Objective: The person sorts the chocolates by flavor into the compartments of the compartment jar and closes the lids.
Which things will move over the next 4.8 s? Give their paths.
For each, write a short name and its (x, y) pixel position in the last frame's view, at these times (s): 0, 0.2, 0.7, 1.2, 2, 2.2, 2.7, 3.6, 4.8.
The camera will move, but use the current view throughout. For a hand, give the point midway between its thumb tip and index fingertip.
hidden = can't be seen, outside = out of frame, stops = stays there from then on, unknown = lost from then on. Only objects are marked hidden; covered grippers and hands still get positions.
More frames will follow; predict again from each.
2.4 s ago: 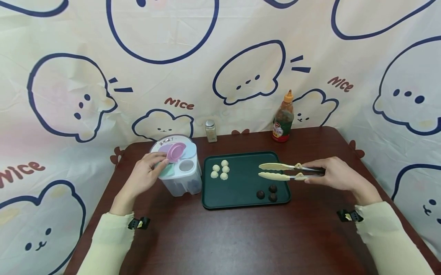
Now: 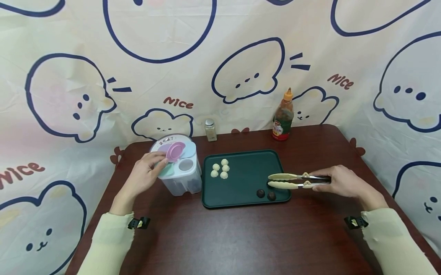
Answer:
cream-tipped kitchen tongs: (298, 181) (296, 179) (291, 174) (280, 168) (245, 157) (235, 155) (218, 156) (219, 156) (269, 166)
dark chocolate: (271, 182) (269, 180) (264, 175) (253, 169) (219, 156) (209, 156) (190, 158) hidden hidden
right hand: (307, 183) (305, 181) (299, 176) (288, 171) (255, 158) (245, 157) (227, 158) (228, 157) (278, 167)

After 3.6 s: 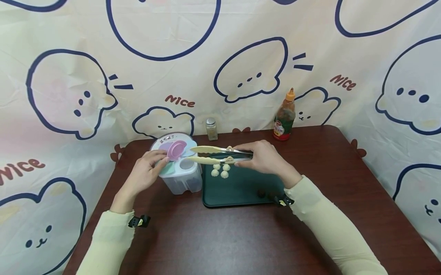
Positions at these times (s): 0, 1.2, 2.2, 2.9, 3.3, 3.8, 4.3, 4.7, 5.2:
cream-tipped kitchen tongs: (220, 155) (271, 167) (285, 184) (285, 187) (285, 188) (284, 187) (278, 181) (269, 173) (249, 164)
dark chocolate: (261, 192) (261, 192) (261, 192) (261, 192) (261, 193) (259, 190) (252, 184) (242, 175) (222, 165)
right hand: (229, 157) (279, 168) (293, 184) unknown

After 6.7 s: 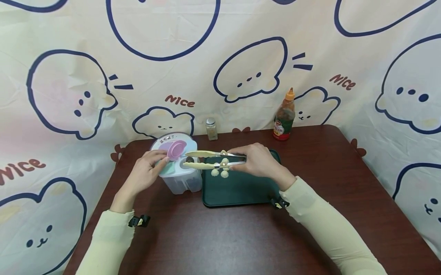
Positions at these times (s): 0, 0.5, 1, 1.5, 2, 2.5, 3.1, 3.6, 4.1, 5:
cream-tipped kitchen tongs: (215, 160) (218, 158) (237, 159) (257, 164) (275, 171) (288, 178) (296, 188) (296, 190) (296, 189) (279, 171)
dark chocolate: (272, 196) (272, 196) (272, 196) (272, 196) (272, 196) (272, 196) (272, 196) (271, 194) (271, 192) (253, 172)
right hand: (224, 160) (227, 159) (247, 161) (267, 165) (284, 172) (296, 178) (305, 187) (306, 190) (305, 189) (288, 173)

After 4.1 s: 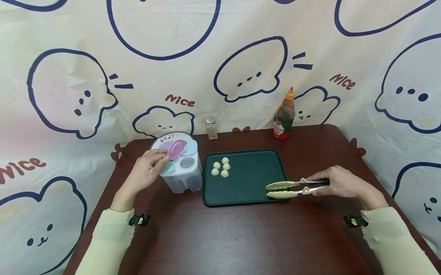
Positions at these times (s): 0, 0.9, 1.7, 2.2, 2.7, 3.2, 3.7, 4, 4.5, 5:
cream-tipped kitchen tongs: (296, 188) (279, 170) (248, 158) (231, 156) (217, 156) (213, 157) (215, 155) (225, 152) (241, 149) (252, 148)
dark chocolate: (271, 191) (253, 171) (221, 158) (204, 157) (190, 156) (187, 157) hidden hidden hidden hidden
right hand: (305, 188) (288, 173) (258, 160) (240, 158) (226, 158) (221, 158) (224, 156) (233, 154) (249, 152) (260, 152)

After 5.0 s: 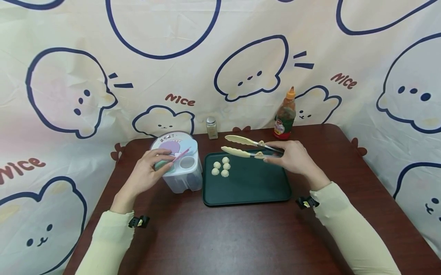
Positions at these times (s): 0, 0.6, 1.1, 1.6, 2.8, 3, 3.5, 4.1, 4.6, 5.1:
cream-tipped kitchen tongs: (253, 148) (259, 147) (259, 146) (260, 145) (261, 145) (262, 147) (259, 153) (256, 157) (251, 166) (247, 171)
right hand: (260, 151) (266, 152) (266, 151) (267, 151) (268, 150) (268, 151) (266, 156) (262, 160) (257, 168) (252, 171)

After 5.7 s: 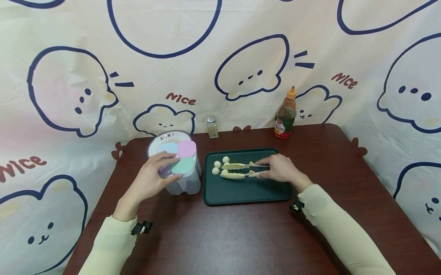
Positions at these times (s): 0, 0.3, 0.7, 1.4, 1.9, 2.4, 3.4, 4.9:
cream-tipped kitchen tongs: (246, 170) (246, 171) (248, 171) (250, 167) (246, 163) (238, 159) (222, 158) (232, 158)
white chocolate: (225, 172) (225, 172) (226, 172) (227, 167) (219, 163) (211, 160) (193, 160) (205, 159)
left hand: (175, 168) (175, 168) (175, 168) (173, 163) (170, 160) (168, 159) stops
right hand: (251, 171) (251, 171) (253, 171) (256, 168) (253, 165) (247, 161) (231, 159) (241, 160)

